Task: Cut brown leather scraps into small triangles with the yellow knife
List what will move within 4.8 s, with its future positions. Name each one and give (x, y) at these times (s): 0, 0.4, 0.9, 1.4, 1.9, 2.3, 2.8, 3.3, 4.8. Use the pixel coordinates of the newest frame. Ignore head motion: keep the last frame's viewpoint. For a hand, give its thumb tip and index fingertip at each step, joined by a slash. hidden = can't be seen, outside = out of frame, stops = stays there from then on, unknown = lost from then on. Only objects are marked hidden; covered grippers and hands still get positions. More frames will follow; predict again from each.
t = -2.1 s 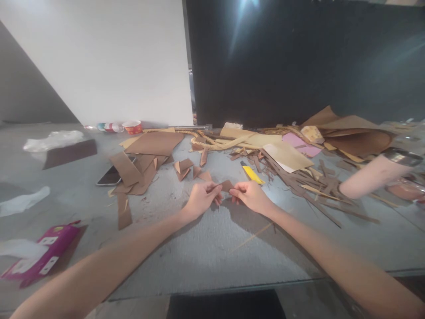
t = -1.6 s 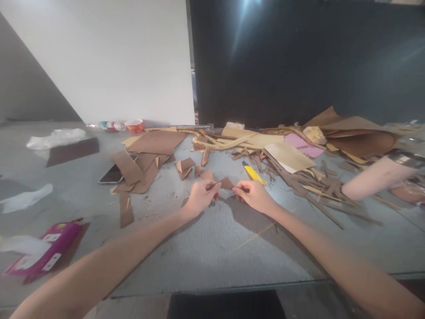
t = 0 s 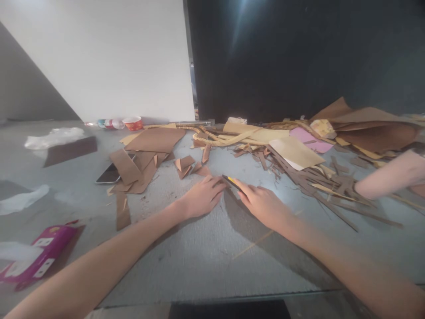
yellow utility knife: (234, 183) (234, 184) (234, 184) (233, 184) (233, 184) (233, 183) (233, 183) (232, 183) (249, 178)
right hand: (241, 194)/(233, 180) (241, 195)/(232, 180) (240, 194)/(232, 180) (239, 196)/(231, 180) (240, 196)/(230, 181) (240, 195)/(232, 178) (240, 196)/(231, 180) (241, 194)/(230, 179) (255, 186)/(244, 172)

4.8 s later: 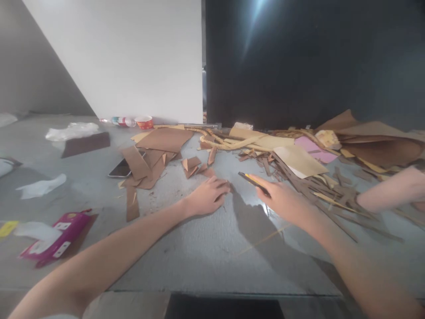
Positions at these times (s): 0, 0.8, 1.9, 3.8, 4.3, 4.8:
yellow utility knife: (253, 182) (256, 175) (270, 172) (276, 174) stops
brown leather strip: (136, 162) (136, 162) (136, 162) (136, 162) (133, 159) (216, 138)
left hand: (224, 195)/(231, 194) (222, 196)/(229, 198) (211, 182)/(217, 177) unknown
right hand: (259, 189)/(249, 176) (239, 196)/(238, 200) (261, 181)/(263, 175) (248, 187)/(243, 183) (248, 187)/(243, 183) (248, 181)/(239, 184)

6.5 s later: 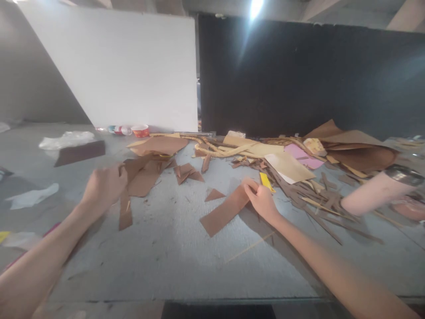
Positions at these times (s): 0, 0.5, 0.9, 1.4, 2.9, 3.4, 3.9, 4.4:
brown leather strip: (226, 211) (235, 221) (241, 210) (233, 221) (211, 242) (207, 244) (207, 227) (221, 202)
second brown leather strip: (138, 166) (198, 164) (229, 216) (226, 219) (204, 244) (200, 246) (201, 230) (217, 204)
left hand: (123, 170)/(122, 177) (187, 194)/(195, 189) (240, 248)/(231, 245) (227, 221)/(237, 217) (234, 217)/(237, 214) (232, 221)/(240, 216) (232, 211)/(237, 211) (206, 190)/(209, 192)
right hand: (245, 185)/(248, 195) (246, 185)/(243, 187) (243, 185)/(250, 194) (238, 192)/(240, 187) (234, 191)/(236, 201) (234, 192)/(233, 196) (238, 191)/(240, 198) (245, 186)/(246, 191)

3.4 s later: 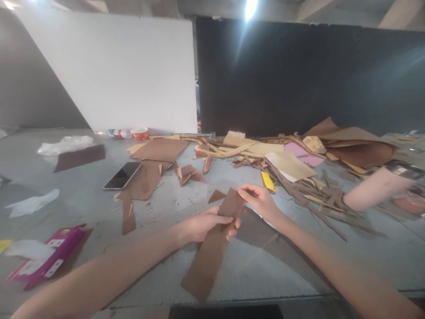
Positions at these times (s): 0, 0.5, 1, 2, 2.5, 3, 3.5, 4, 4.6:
small brown leather triangle: (216, 196) (216, 196) (212, 192) (222, 199) (229, 197) (230, 199) (233, 200) stops
brown leather strip: (214, 245) (213, 227) (225, 202) (212, 202) stops
second brown leather strip: (212, 246) (212, 229) (225, 204) (212, 203) (214, 203) (215, 203) (213, 204) stops
left hand: (237, 221)/(244, 215) (236, 211)/(241, 210) (209, 190)/(211, 192) (228, 206)/(228, 201) (224, 204)/(228, 207) (223, 203)/(227, 204) (223, 207)/(230, 206) (222, 209)/(234, 203) (219, 209)/(235, 201)
right hand: (238, 191)/(236, 195) (242, 190)/(243, 197) (248, 185)/(249, 191) (239, 191)/(241, 196) (237, 200)/(238, 208) (239, 204)/(241, 212) (240, 205)/(243, 214) (239, 208)/(237, 210) (245, 206)/(251, 217)

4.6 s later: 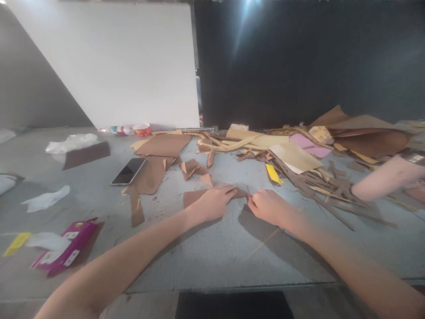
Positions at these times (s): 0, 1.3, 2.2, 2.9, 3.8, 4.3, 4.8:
small brown leather triangle: (240, 193) (240, 195) (237, 195) (233, 196) (218, 186) hidden hidden
brown leather strip: (216, 196) (216, 220) (220, 244) (218, 243) (246, 199) (238, 184) (240, 183)
second brown leather strip: (216, 197) (216, 221) (219, 244) (217, 244) (246, 200) (238, 185) (240, 183)
left hand: (224, 201)/(240, 194) (233, 205)/(239, 205) (242, 194)/(244, 203) (243, 197)/(241, 211) (223, 189)/(219, 187) (220, 197)/(230, 191) (222, 201)/(228, 198)
right hand: (249, 198)/(256, 208) (244, 190)/(246, 193) (242, 192)/(239, 190) (237, 190)/(244, 202) (245, 189)/(245, 196) (243, 170)/(243, 173) unknown

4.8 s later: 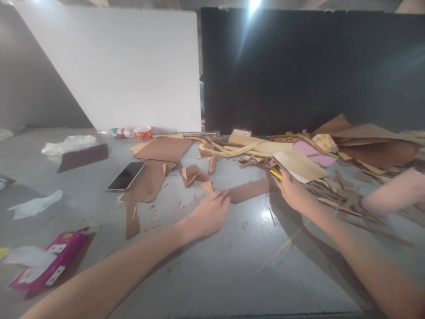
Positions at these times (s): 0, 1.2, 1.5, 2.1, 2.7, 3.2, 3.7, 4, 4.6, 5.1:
yellow utility knife: hidden (242, 198) (241, 199) (241, 199) (241, 198) (241, 199) (240, 199) (241, 199) (245, 204) (251, 212)

